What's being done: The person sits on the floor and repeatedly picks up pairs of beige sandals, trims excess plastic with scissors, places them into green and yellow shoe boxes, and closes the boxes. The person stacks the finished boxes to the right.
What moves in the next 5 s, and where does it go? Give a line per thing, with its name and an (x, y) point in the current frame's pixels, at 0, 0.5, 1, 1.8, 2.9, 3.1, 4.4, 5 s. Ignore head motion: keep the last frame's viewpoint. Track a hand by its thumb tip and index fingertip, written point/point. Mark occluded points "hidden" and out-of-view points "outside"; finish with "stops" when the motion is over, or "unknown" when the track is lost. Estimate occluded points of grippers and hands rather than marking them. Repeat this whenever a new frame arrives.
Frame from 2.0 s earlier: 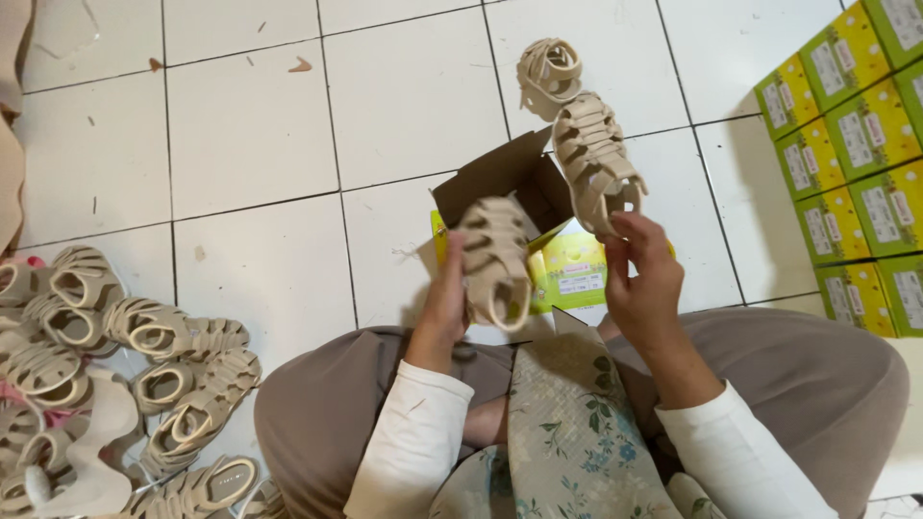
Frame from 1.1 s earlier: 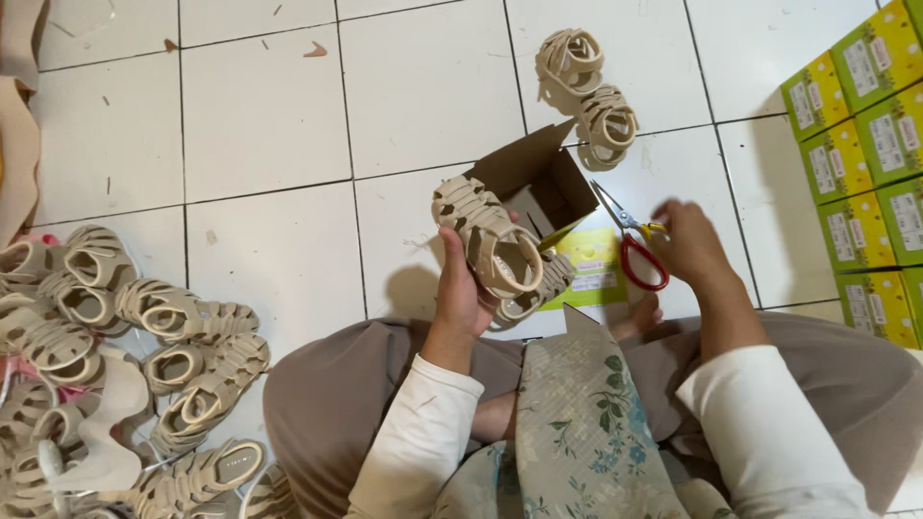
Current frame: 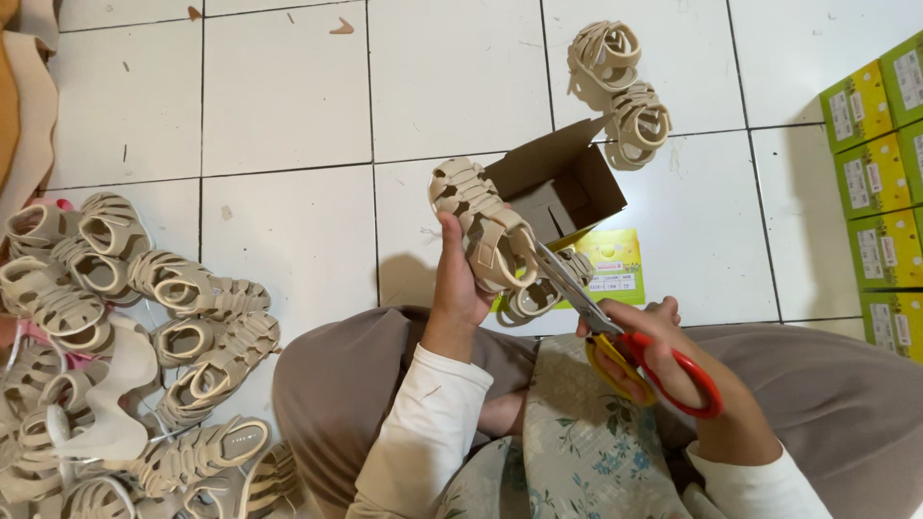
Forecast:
scissors with red and yellow handles: (613, 334) (609, 323) (608, 333) (616, 331) (591, 325) (591, 329) (693, 234) (693, 234)
left hand: (439, 220)/(501, 209) (456, 221)/(485, 192) (453, 219)/(479, 189) (484, 243)/(430, 185) (513, 263)/(435, 209) (512, 259)/(442, 205) (442, 214)/(510, 186) (434, 222)/(481, 188)
right hand: (670, 345)/(578, 335) (660, 326)/(581, 325) (652, 351)/(581, 337) (716, 327)/(586, 346) (681, 303)/(561, 339) (683, 304)/(564, 343) (663, 248)/(652, 244) (532, 296)/(536, 276)

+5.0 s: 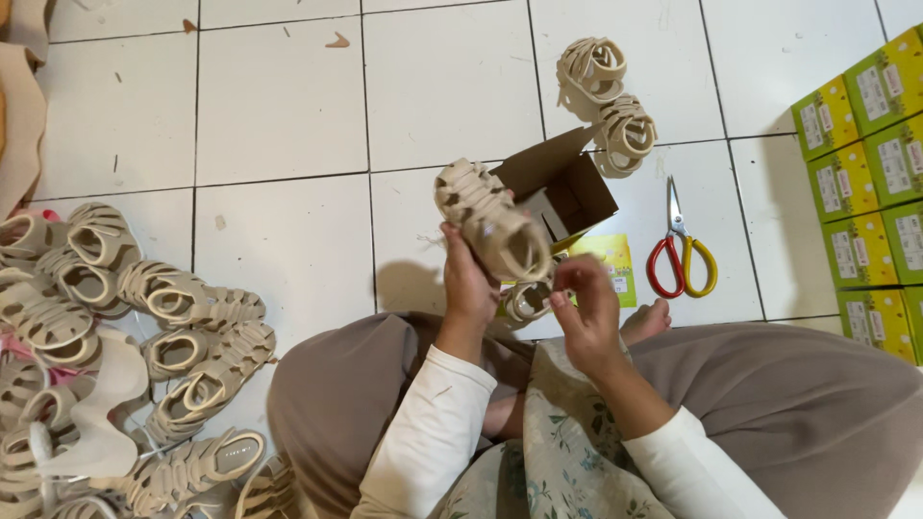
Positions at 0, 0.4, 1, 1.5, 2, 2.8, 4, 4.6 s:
beige sandal: (492, 221) (618, 185) (533, 207) (537, 217) (570, 205) stops
beige sandal: (531, 297) (531, 297) (531, 297) (531, 297) (567, 288) (569, 249) (573, 222) (584, 224)
green and yellow shoe box: (557, 192) (534, 209) (543, 210) (549, 209) (557, 210) (557, 210) (565, 213) (569, 214)
left hand: (443, 223)/(487, 190) (495, 220)/(489, 201) (496, 246)/(499, 182) (501, 236)/(504, 178) (533, 292)/(538, 283) (553, 262)/(570, 250) (527, 236)/(515, 183) (505, 224)/(498, 196)
right hand: (539, 292)/(542, 273) (669, 212)/(617, 199) (562, 221)/(561, 211) (575, 213)/(577, 215) (644, 298)/(647, 289) (629, 279)/(621, 266) (602, 239)/(579, 219) (658, 218)/(656, 203)

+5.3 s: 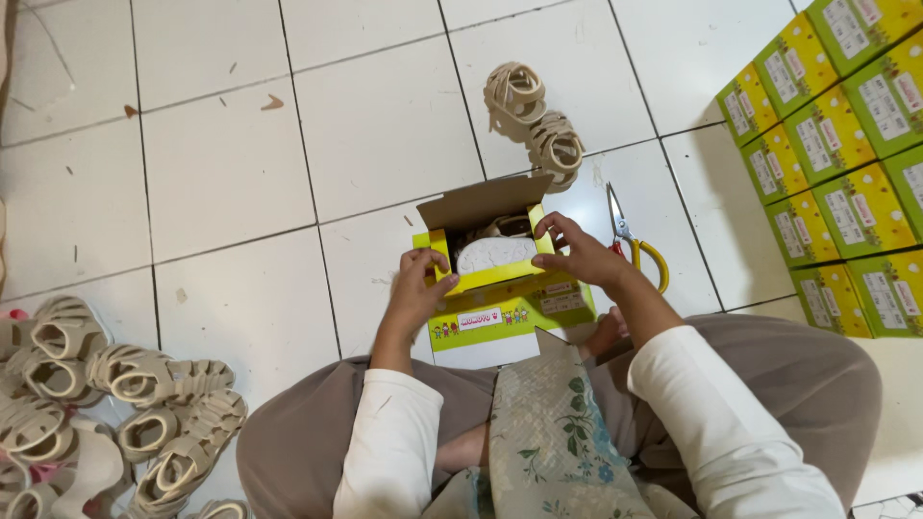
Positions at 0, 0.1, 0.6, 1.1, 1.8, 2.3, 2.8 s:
green and yellow shoe box: (490, 245) (489, 247) (486, 255) (492, 253) (490, 256) (504, 248) (867, 38)
left hand: (458, 277)/(443, 270) (460, 277)/(440, 264) (431, 258)/(422, 240) (495, 290)/(476, 233) (485, 305)/(486, 238) (514, 302)/(484, 256) (476, 272)/(442, 236)
right hand: (531, 262)/(535, 236) (535, 262)/(547, 209) (504, 275)/(497, 229) (508, 288)/(496, 228) (521, 280)/(497, 234) (525, 274)/(521, 264) outside/(861, 53)

